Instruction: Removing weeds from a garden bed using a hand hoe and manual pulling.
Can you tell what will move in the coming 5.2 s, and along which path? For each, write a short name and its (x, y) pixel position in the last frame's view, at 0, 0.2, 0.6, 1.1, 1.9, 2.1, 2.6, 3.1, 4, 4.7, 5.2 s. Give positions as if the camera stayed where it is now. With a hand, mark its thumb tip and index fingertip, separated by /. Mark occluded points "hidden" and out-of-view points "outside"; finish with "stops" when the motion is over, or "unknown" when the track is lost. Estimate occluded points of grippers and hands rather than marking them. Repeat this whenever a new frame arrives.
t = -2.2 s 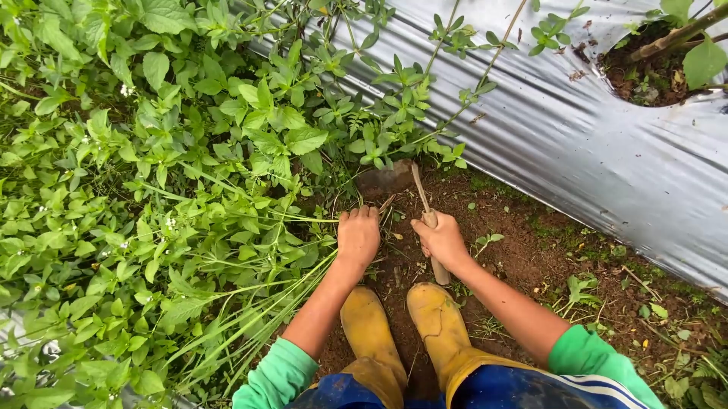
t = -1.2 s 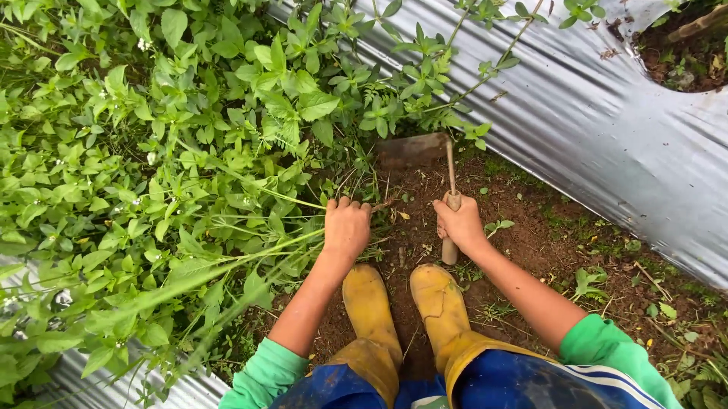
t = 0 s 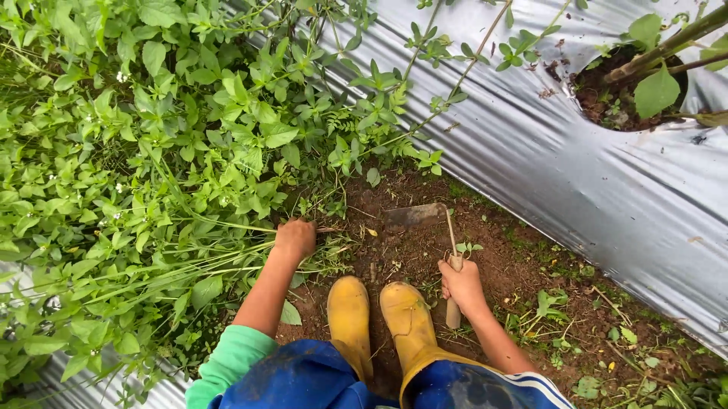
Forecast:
hand hoe with wooden handle: (452, 236) (455, 234) (450, 230) (449, 233) (482, 217) (474, 205) (469, 209) (467, 206) (510, 193) (446, 149) (435, 161)
bunch of long grass stalks: (182, 267) (156, 262) (172, 248) stops
left hand: (308, 238)/(314, 235) (276, 247)/(282, 246) (332, 206)/(330, 212) (415, 173)/(418, 171) (378, 184)/(383, 179) (386, 189)/(383, 187) (388, 148)/(398, 112) (419, 139)/(394, 66) (372, 126)/(379, 127) (346, 190)/(346, 183) (365, 154)/(353, 127)
right hand: (442, 262)/(446, 276) (447, 261)/(451, 273) (444, 262)/(448, 272) (437, 261)/(438, 274) (455, 235)/(452, 258) (451, 222)/(448, 245) (444, 231)/(438, 250) (439, 230)/(436, 247) (456, 197)/(444, 215) (407, 170)/(405, 188) (401, 183)/(396, 202)

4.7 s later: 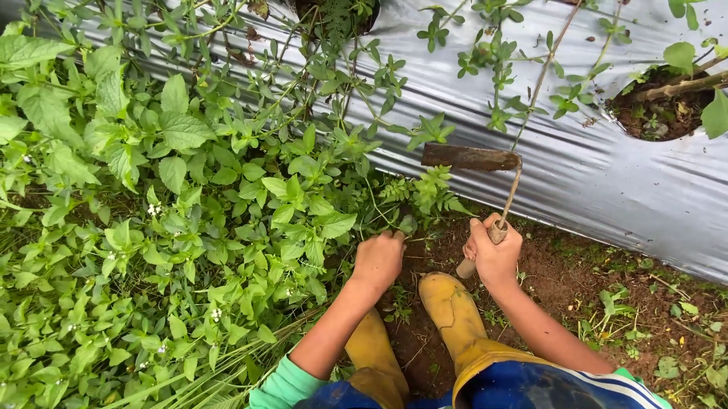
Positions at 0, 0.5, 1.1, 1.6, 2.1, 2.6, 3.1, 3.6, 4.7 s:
hand hoe with wooden handle: (511, 193) (494, 204) (492, 200) (507, 201) (524, 203) (532, 202) (521, 202) stops
left hand: (403, 249)/(399, 242) (419, 212)/(400, 188) (450, 199)/(407, 211) (427, 170)/(411, 165) (441, 188)/(400, 193) (424, 202)/(410, 200) (414, 204)/(412, 202) (400, 238)/(399, 233) (463, 199)/(430, 197)
right hand: (473, 221)/(477, 239) (465, 232)/(465, 252) (465, 230)/(466, 249) (479, 229)/(479, 248) (489, 231)/(490, 248) stops

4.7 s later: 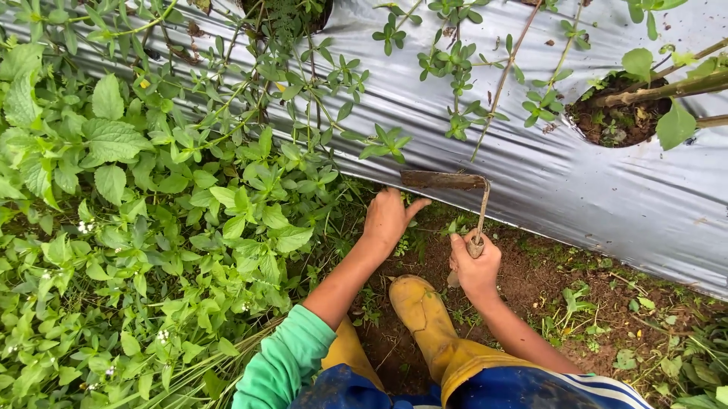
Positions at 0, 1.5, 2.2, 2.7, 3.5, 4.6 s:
hand hoe with wooden handle: (485, 204) (419, 221) (448, 217) (424, 202) (414, 209) (391, 209)
left hand: (428, 203)/(397, 200) (382, 235)/(365, 243) (364, 219)/(360, 214) (361, 237)/(361, 241) (334, 238)/(332, 229) (335, 266)/(333, 269)
right hand: (455, 236)/(458, 254) (425, 240)/(435, 256) (439, 241)/(450, 268) (411, 233)/(419, 252) (405, 242)/(414, 260) (388, 241)/(395, 254)

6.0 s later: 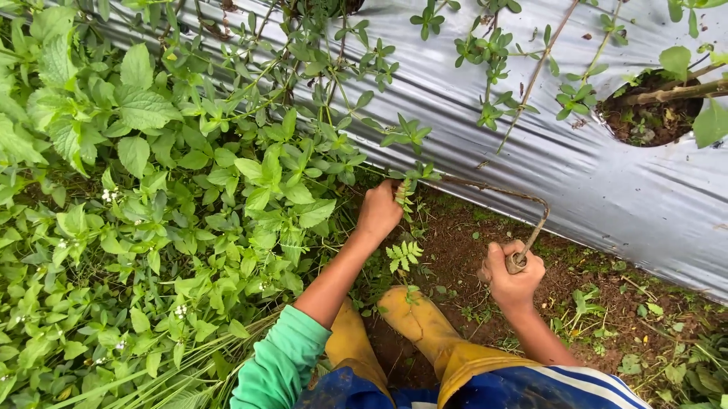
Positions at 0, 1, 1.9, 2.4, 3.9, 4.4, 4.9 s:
hand hoe with wooden handle: (538, 227) (533, 218) (525, 218) (515, 219) (478, 137) (402, 172) (386, 177)
clump of leafy trailing weeds: (330, 182) (330, 182) (330, 182) (330, 182) (330, 189) (338, 210) (311, 214)
left hand: (400, 201)/(399, 198) (408, 232)/(410, 234) (413, 222)/(406, 229) (345, 186)/(342, 179) (348, 196)/(348, 202) (375, 224)/(372, 229) (334, 211)/(340, 223)
right hand: (490, 246)/(491, 269) (493, 242)/(492, 260) (487, 243)/(487, 261) (479, 246)/(479, 263) (423, 170)/(427, 194) (381, 206)/(388, 225) (369, 212)/(377, 230)

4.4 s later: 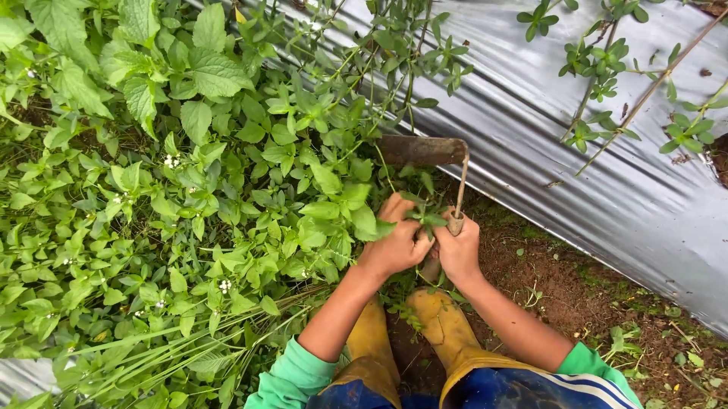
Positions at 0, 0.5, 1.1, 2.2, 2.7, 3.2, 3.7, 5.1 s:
hand hoe with wooden handle: (463, 180) (444, 183) (436, 196) (434, 176) (425, 174) (398, 183) (399, 190) (393, 183)
clump of leafy trailing weeds: (381, 204) (354, 204) (335, 231) (329, 222) (341, 228) (345, 232) (356, 242) (354, 248)
left hand: (422, 227)/(416, 231) (382, 209)/(387, 221) (370, 233)/(371, 244) (350, 225)/(356, 215) (359, 239)/(363, 223) (360, 244)/(365, 226) (373, 254)/(379, 248) (358, 272)/(358, 276)
right hand: (434, 212)/(438, 233) (420, 216)/(426, 236) (414, 227)/(421, 245) (410, 209)/(417, 232) (397, 207)/(407, 228) (394, 212)/(402, 227) (397, 222)/(408, 237) (394, 215)/(398, 224)

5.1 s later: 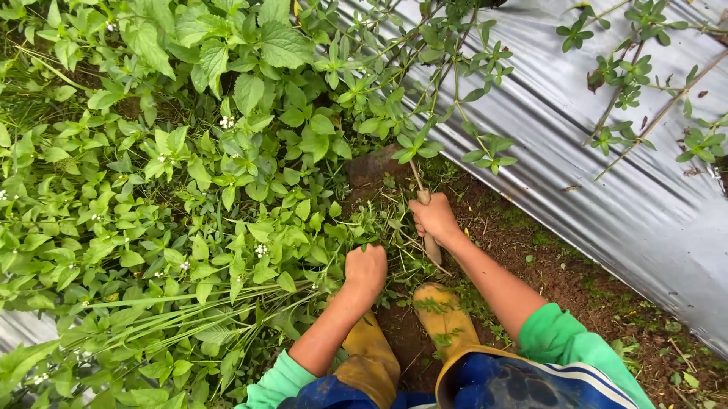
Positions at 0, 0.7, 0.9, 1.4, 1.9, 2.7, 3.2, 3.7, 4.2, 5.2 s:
hand hoe with wooden handle: (416, 177) (417, 182) (429, 193) (454, 238) (440, 191) (508, 240) (532, 210) (545, 217) (537, 218) (559, 222)
clump of leafy trailing weeds: (370, 239) (375, 236) (376, 243) (393, 264) (415, 262) stops
left hand: (372, 261)/(372, 265) (376, 265)/(374, 269) (379, 268)/(375, 272) (373, 243)/(364, 219) (369, 249)/(350, 238) (381, 257)/(377, 260) (444, 180)/(431, 170) (453, 174)/(446, 183) (448, 176)/(438, 182) (485, 187)/(473, 191)
right hand: (414, 208)/(418, 216) (414, 216)/(414, 223) (424, 227)/(425, 235) (451, 274)/(455, 284) (446, 224)/(453, 236) (495, 262)/(504, 287) (500, 229)/(499, 250) (510, 237)/(511, 256) (506, 239)/(508, 258) (521, 241)/(521, 259)

